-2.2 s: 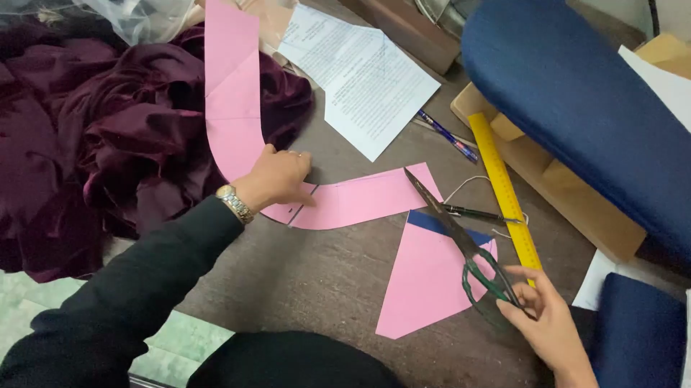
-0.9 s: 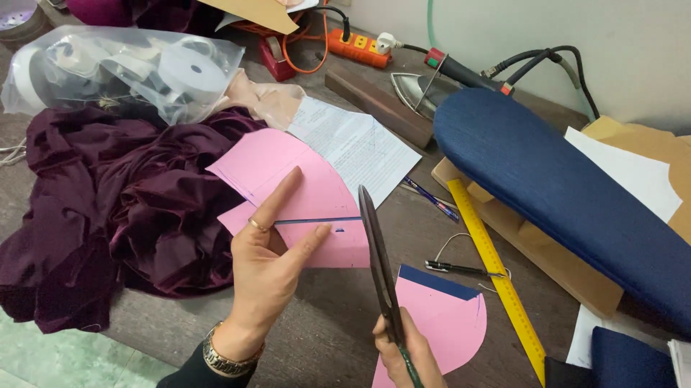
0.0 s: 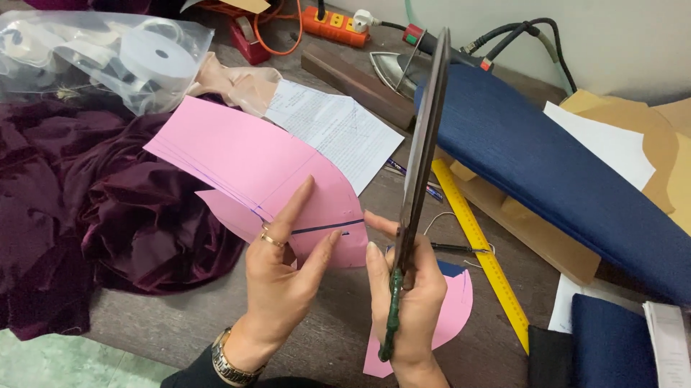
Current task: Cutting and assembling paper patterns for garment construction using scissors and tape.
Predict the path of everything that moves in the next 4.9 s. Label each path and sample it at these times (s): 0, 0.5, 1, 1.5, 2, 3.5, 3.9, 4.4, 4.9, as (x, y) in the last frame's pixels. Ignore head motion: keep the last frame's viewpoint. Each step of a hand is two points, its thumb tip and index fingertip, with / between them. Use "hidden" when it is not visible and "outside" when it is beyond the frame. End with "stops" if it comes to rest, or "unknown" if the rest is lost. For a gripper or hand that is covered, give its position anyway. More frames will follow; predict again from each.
large green-handled scissors: (408, 226) (422, 215) (416, 211) (405, 212) (407, 205) (554, 156) stops
long curved pink paper pattern strip: (318, 210) (321, 214) (320, 215) (320, 215) (321, 213) (306, 301) (325, 318) (360, 287) (374, 296)
left hand: (333, 236)/(305, 185) (333, 238)/(304, 189) (333, 238)/(306, 189) (334, 235)/(304, 185) (335, 235)/(305, 185) (318, 278)/(348, 252) (337, 293)/(354, 301) (285, 301)/(279, 325) (304, 235)/(324, 255)
right hand: (370, 245)/(371, 220) (373, 236)/(384, 224) (366, 232)/(381, 216) (367, 233)/(373, 225) (367, 230)/(377, 224) (558, 182)/(556, 147) (445, 259)/(428, 238) (439, 271)/(428, 256) (457, 280)/(440, 293)

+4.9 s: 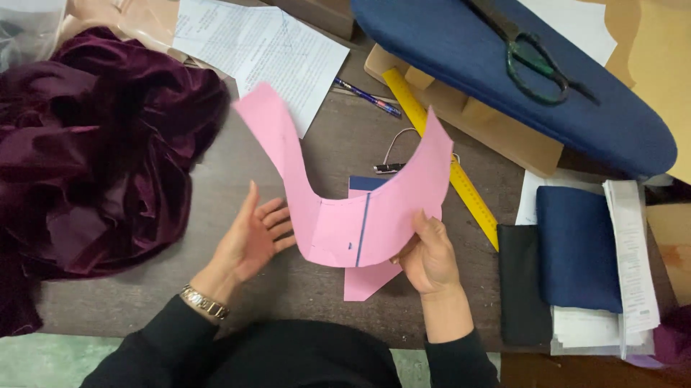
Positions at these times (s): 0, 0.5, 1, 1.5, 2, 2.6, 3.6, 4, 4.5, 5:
long curved pink paper pattern strip: (333, 232) (219, 195) (168, 145) (171, 152) stops
rounded triangular pink paper pattern piece: (369, 276) (369, 276) (369, 276) (380, 229) (373, 229) (373, 229) (372, 234) (360, 234) (363, 245) (429, 260)
left hand: (251, 183)/(284, 200) (141, 68)/(141, 25) (167, 81)/(141, 29) (252, 249)/(260, 229) (300, 259)/(310, 244) (299, 258)/(310, 244) (298, 259)/(306, 245) (315, 257)/(314, 232) (327, 275)/(333, 243) (299, 262)/(306, 237)
right hand: (419, 198)/(402, 215) (311, 260)/(292, 265) (424, 240)/(424, 236) (413, 237)/(443, 215) (400, 233)/(399, 204) (397, 218)/(380, 198) (391, 192)/(383, 186) (398, 191)/(394, 188) (400, 190)/(399, 194) (430, 196)/(435, 204)

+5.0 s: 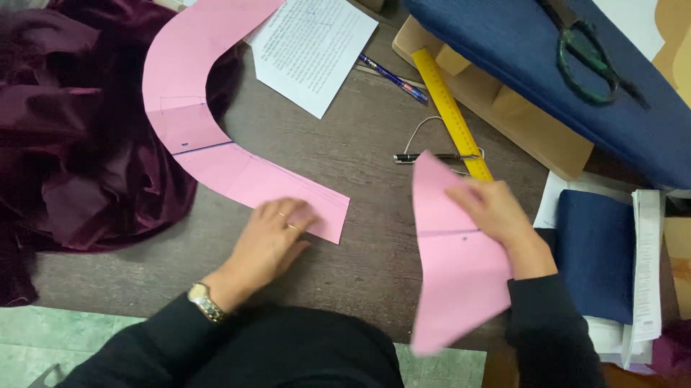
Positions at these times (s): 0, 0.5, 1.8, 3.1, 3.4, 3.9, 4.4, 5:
long curved pink paper pattern strip: (178, 119) (188, 107) (190, 111) (194, 123) (195, 114) stops
rounded triangular pink paper pattern piece: (459, 259) (411, 259) (389, 262) (332, 326) (338, 333) (344, 332) (342, 329) (357, 297)
left hand: (306, 244)/(315, 219) (328, 200)/(328, 176) (354, 213)/(361, 204) (373, 257)/(349, 232) (377, 259)/(350, 235) (387, 255)/(354, 232) (387, 254)/(354, 233) (323, 238)/(325, 218)
right hand: (449, 187)/(452, 194) (401, 188)/(415, 184) (401, 191)/(415, 190) (370, 224)/(359, 217) (365, 229)/(352, 217) (366, 225)/(348, 210) (364, 222)/(346, 199) (363, 220)/(370, 213)

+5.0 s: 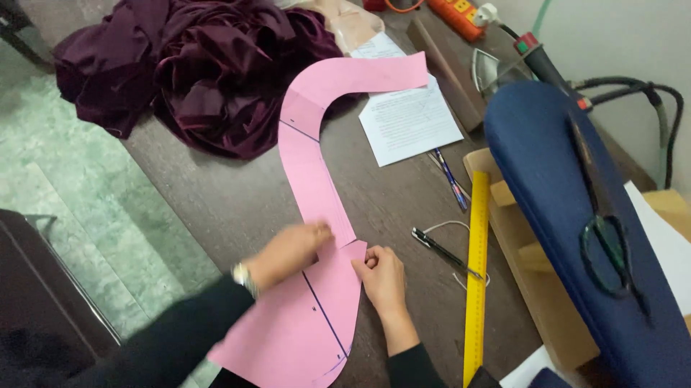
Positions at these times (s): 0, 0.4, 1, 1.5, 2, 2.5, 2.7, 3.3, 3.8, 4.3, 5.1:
long curved pink paper pattern strip: (303, 110) (304, 107) (306, 107) (294, 99) (358, 45) (312, 147) (321, 155) (319, 154) (273, 120) (273, 112) (219, 133)
rounded triangular pink paper pattern piece: (302, 323) (288, 320) (298, 315) (287, 304) (510, 173) (409, 213) (409, 215) (404, 198) (410, 197) (407, 196) (413, 198)
left hand: (315, 254)/(328, 239) (311, 213)/(340, 190) (314, 202)/(342, 185) (311, 192)/(331, 182) (358, 35)/(386, 21) (311, 206)/(323, 202) (319, 206)/(329, 200) (268, 123)/(272, 128) (177, 105)/(184, 101) (308, 158)/(323, 132) (288, 188)/(303, 186)
right hand: (355, 264)/(364, 264) (359, 260)/(367, 257) (369, 254)/(381, 255) (353, 261)/(362, 263) (509, 232)/(520, 226) (347, 242)/(357, 241) (328, 240)/(337, 228) (328, 239)/(330, 215) (335, 247)/(337, 217) (333, 248)/(333, 219) (338, 246)/(347, 219)

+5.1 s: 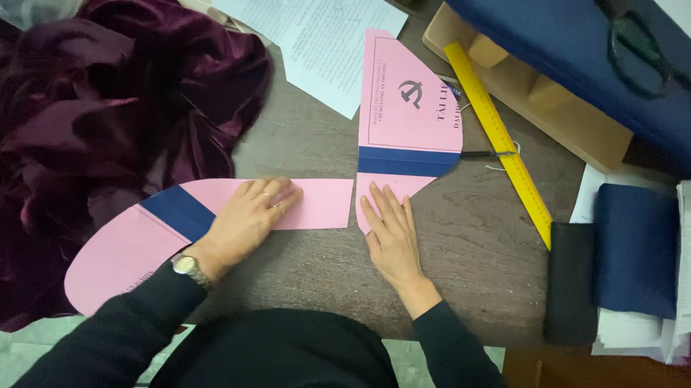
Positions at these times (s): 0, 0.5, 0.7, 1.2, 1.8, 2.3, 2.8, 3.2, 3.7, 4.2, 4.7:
long curved pink paper pattern strip: (162, 221) (172, 224) (171, 230) (172, 234) (171, 234) (171, 234) (174, 233) stops
left hand: (281, 213)/(291, 199) (323, 220)/(345, 202) (325, 222)/(348, 201) (327, 218)/(349, 199) (327, 219)/(349, 199) (328, 221)/(350, 200) (332, 223)/(354, 206) stops

